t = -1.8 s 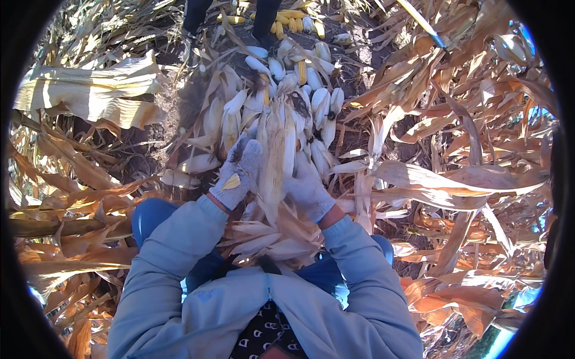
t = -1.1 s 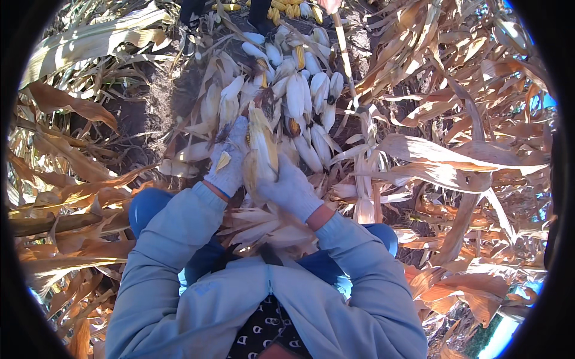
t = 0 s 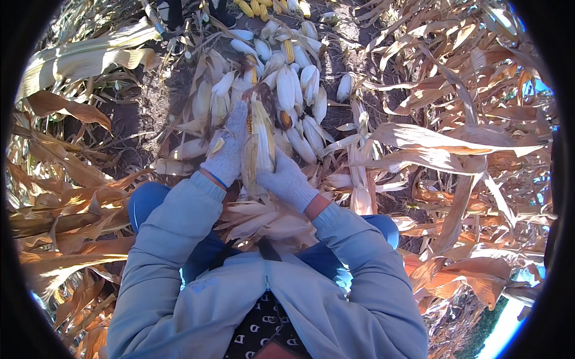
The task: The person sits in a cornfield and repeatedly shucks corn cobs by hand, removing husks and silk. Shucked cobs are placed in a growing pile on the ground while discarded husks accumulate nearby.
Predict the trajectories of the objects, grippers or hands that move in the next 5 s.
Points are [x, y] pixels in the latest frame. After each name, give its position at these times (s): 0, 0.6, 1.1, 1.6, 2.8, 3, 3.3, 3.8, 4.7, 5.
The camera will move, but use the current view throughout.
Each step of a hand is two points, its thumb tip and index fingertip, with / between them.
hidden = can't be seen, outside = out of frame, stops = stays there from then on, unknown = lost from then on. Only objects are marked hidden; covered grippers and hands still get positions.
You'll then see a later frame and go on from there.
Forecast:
slender yellow corn cob: [260, 139] [257, 155] [249, 142] [299, 149] [294, 132] [281, 136] [271, 136] [285, 136] [314, 132] [322, 131]
left hand: [239, 110]/[251, 108] [240, 121]/[253, 118] [203, 127]/[215, 127] [236, 121]/[249, 127] [283, 103]/[284, 92] [271, 96]/[282, 100] [259, 95]/[270, 98] [247, 92]/[262, 97] [230, 50]/[241, 52] [311, 117]/[311, 112]
right hand: [254, 175]/[261, 153] [255, 189]/[267, 163] [255, 176]/[264, 162] [284, 155]/[276, 145] [282, 164]/[288, 131] [275, 173]/[272, 139] [265, 174]/[270, 139] [267, 151]/[282, 130] [335, 123]/[339, 116] [327, 136]/[332, 126]

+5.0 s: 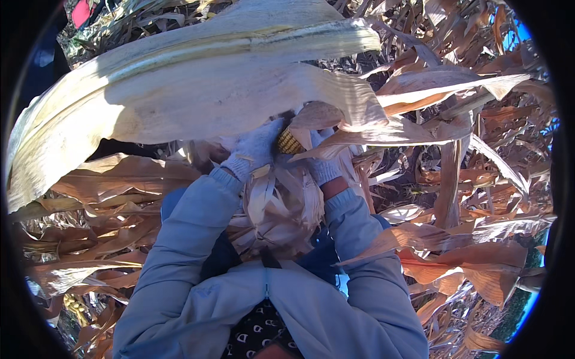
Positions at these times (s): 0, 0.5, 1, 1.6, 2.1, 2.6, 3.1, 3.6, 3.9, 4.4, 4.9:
slender yellow corn cob: [291, 140] [300, 161] [298, 158] [265, 169] [332, 132] [287, 153] [259, 167] hidden hidden hidden hidden
bunch of dry corn husks: hidden hidden hidden [290, 228] [284, 222] [272, 220] stops
left hand: [274, 129]/[276, 124] [293, 157]/[297, 146] [306, 171]/[314, 160] [299, 199]/[305, 195] [279, 231]/[282, 216] [280, 152]/[282, 152] [260, 160]/[263, 165] [210, 111]/[226, 109] [193, 115]/[208, 114] [186, 114]/[201, 115] [196, 117]/[209, 113]
right hand: [297, 143]/[303, 132] [307, 150]/[307, 138] [300, 146]/[312, 140] [265, 176]/[281, 162] [325, 137]/[323, 140] [290, 138]/[281, 142] [292, 124]/[289, 127] [309, 147]/[307, 148] [311, 157]/[315, 157] [299, 163]/[314, 165] [304, 152]/[316, 152]

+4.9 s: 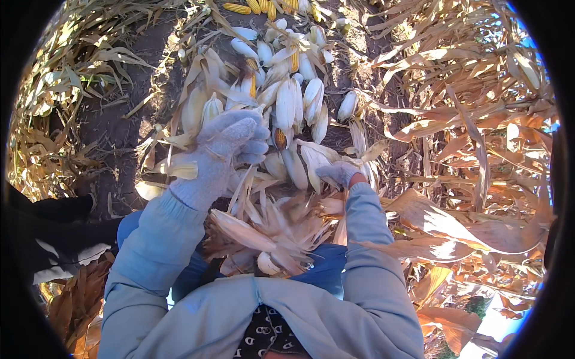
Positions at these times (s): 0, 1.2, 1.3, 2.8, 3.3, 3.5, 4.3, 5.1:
thick yellow corn cob with dark silk: [319, 163] [299, 176] [301, 178] [284, 177] [300, 184] [314, 198] [278, 182] [265, 177]
left hand: [247, 124]/[259, 119] [276, 170]/[275, 160] [274, 175]/[273, 165] [274, 165]/[268, 143] [280, 181]/[279, 156] [282, 193]/[286, 167] [267, 140]/[266, 127] [243, 131]/[254, 128]
right hand: [319, 173]/[327, 173] [299, 176]/[302, 170] [304, 171]/[307, 165] [310, 162]/[310, 153] [308, 167]/[310, 162] [338, 145]/[339, 139] [272, 192]/[281, 172] [250, 199]/[269, 177]

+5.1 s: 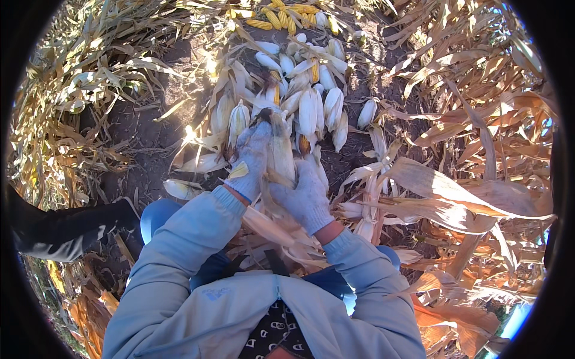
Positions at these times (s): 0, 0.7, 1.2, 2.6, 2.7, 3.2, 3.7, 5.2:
thick yellow corn cob with dark silk: [279, 153] [284, 143] [298, 153] [281, 161] [282, 164] [279, 171] [276, 162] [331, 135]
left hand: [265, 128]/[274, 126] [247, 113]/[257, 115] [257, 118]/[266, 119] [284, 149]/[288, 133] [280, 147]/[289, 138] [266, 124]/[281, 133] [236, 125]/[257, 130] [296, 159]/[290, 121]
right hand: [270, 187]/[288, 170] [289, 157]/[297, 145] [304, 147]/[298, 137] [277, 189]/[281, 156] [277, 190]/[280, 151] [277, 194]/[276, 153] [269, 173]/[284, 145] [311, 138]/[321, 126]

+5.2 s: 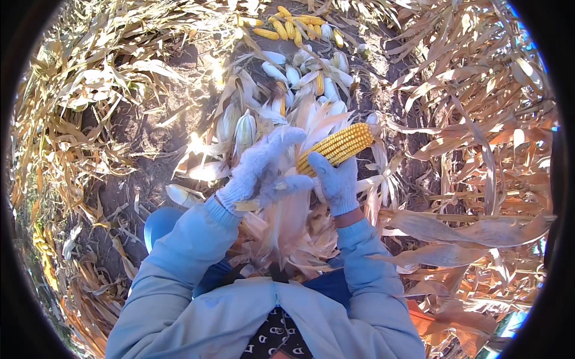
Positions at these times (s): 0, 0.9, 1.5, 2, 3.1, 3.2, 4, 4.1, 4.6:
thick yellow corn cob with dark silk: [335, 149] [265, 141] [261, 115] [280, 117] hidden hidden hidden hidden hidden
plump corn cob with pale husk: [273, 143] [273, 143] [273, 143] [273, 143] [273, 143] [273, 143] [276, 157] [275, 160] [258, 171]
bunch of pale pinkish corn husks: [292, 202] [269, 218] [250, 224] [221, 171] [127, 121] stops
left hand: [305, 175]/[300, 137] [255, 164]/[269, 157] [267, 175]/[276, 172] [189, 111]/[197, 105] [120, 114]/[130, 104] [120, 114]/[130, 104] [147, 95]/[157, 89] [148, 95]/[159, 89] [153, 94]/[162, 87]
right hand: [317, 152]/[326, 140] [243, 159]/[260, 136] [258, 104]/[256, 106] [290, 97]/[281, 106] [297, 70]/[291, 73] [295, 112]/[288, 115] [290, 134]/[299, 135] [285, 145]/[296, 147] [262, 174]/[271, 180]

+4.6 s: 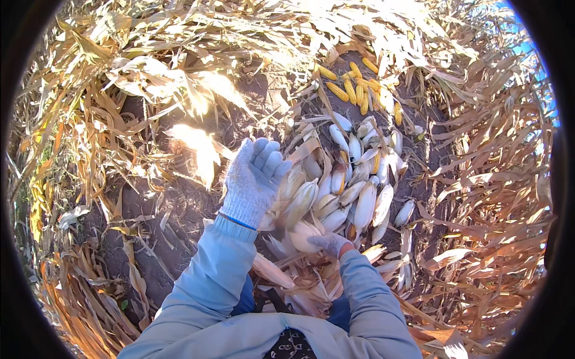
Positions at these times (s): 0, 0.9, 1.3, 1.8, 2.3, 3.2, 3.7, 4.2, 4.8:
plump corn cob with pale husk: [305, 237] [283, 214] [280, 181] [308, 209] [319, 231] [312, 242] [309, 233] [303, 230] [293, 229]
left hand: [245, 143]/[261, 143] [295, 162]/[314, 158] [290, 192]/[279, 173] [300, 222]/[293, 191] [304, 241]/[304, 220] [310, 221]/[316, 213] [293, 218]/[305, 210] [298, 200]/[294, 185] [271, 191]/[280, 190]
right hand: [309, 241]/[313, 247] [311, 228]/[296, 221] [336, 218]/[331, 211] [329, 230]/[327, 220] [372, 209]/[373, 207] [360, 221]/[363, 216] [296, 262]/[291, 236] [292, 257]/[315, 237] [282, 259]/[299, 245]

